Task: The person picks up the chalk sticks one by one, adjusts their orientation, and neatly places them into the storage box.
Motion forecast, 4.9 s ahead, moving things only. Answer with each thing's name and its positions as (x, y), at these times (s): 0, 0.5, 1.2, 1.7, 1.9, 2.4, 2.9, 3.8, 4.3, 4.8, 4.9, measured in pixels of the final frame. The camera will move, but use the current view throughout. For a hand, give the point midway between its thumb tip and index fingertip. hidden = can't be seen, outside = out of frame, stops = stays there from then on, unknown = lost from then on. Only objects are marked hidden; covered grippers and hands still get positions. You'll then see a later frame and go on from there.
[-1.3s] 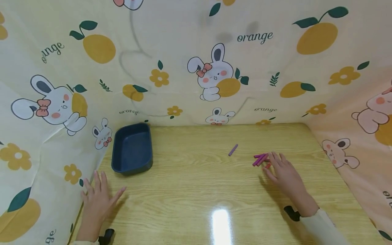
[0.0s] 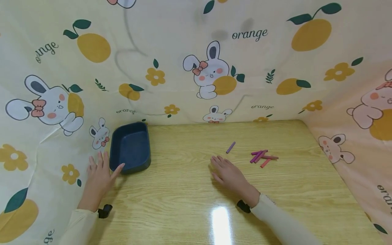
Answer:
dark blue storage box: (130, 148) (130, 148) (130, 148) (130, 148) (131, 148) (132, 148) (132, 148) (135, 148) (138, 149) stops
left hand: (118, 159) (117, 150) (117, 137) (121, 135) (122, 134) (124, 130) (128, 133) (127, 135) (127, 137) stops
right hand: (215, 166) (197, 170) (167, 174) (151, 173) (148, 174) (143, 176) (144, 176) (148, 175) (153, 174) (155, 172) (156, 172)

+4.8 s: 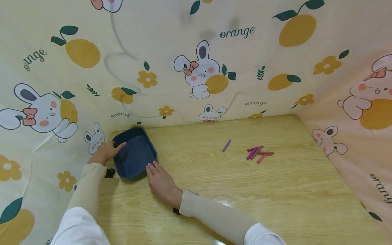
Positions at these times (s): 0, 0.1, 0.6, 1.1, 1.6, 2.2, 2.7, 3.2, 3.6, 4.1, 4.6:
dark blue storage box: (135, 152) (135, 153) (138, 153) (142, 153) (147, 152) (155, 152) (159, 152) (163, 152) (167, 152) (172, 153) (178, 153)
left hand: (123, 143) (123, 143) (125, 146) (129, 150) (133, 153) (142, 157) (148, 161) (155, 165) (160, 168) (167, 172) (177, 175)
right hand: (152, 174) (152, 174) (158, 171) (164, 169) (170, 167) (178, 163) (185, 161) (190, 157) (196, 154) (202, 151) (209, 148)

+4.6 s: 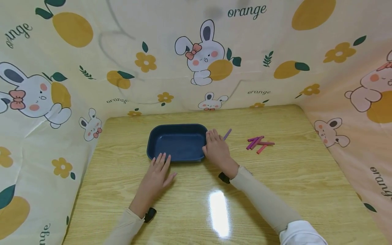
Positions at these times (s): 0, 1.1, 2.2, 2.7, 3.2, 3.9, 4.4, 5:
dark blue storage box: (178, 143) (190, 148) (194, 153) stops
left hand: (177, 165) (189, 171) (192, 178) (192, 179) (192, 180) (181, 165) (176, 162) unknown
right hand: (209, 138) (222, 141) (227, 147) (228, 148) (228, 148) (237, 147) (235, 145) (230, 140)

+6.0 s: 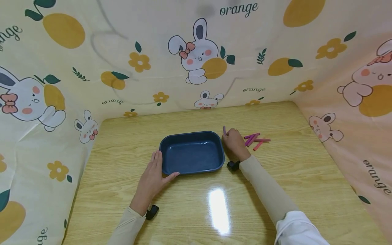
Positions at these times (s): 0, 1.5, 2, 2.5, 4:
light purple chalk stick: (225, 132) (227, 127) (215, 141) (203, 143) (173, 154)
right hand: (229, 138) (230, 130) (219, 141) (208, 145) (178, 156)

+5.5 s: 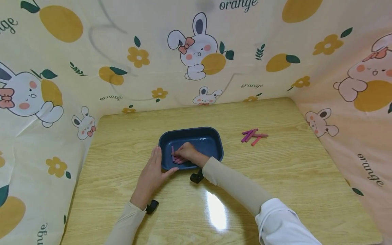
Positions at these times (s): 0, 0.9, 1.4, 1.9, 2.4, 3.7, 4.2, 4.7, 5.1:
right hand: (176, 155) (177, 155) (177, 153) (176, 150) (187, 144) (251, 130) (262, 132) (262, 134) (259, 136)

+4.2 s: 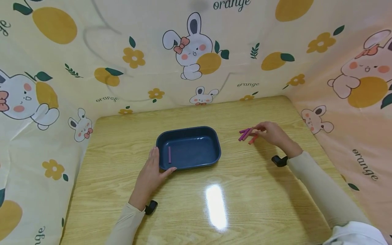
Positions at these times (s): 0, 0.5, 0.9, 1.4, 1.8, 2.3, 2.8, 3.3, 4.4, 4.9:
brownish red chalk stick: (255, 134) (255, 134) (255, 133) (254, 133) (254, 133) (257, 132) (260, 129) (260, 123) (233, 130) (222, 132)
right hand: (259, 131) (259, 132) (256, 134) (256, 135) (256, 135) (258, 133) (263, 131) (262, 124) (235, 129) (225, 131)

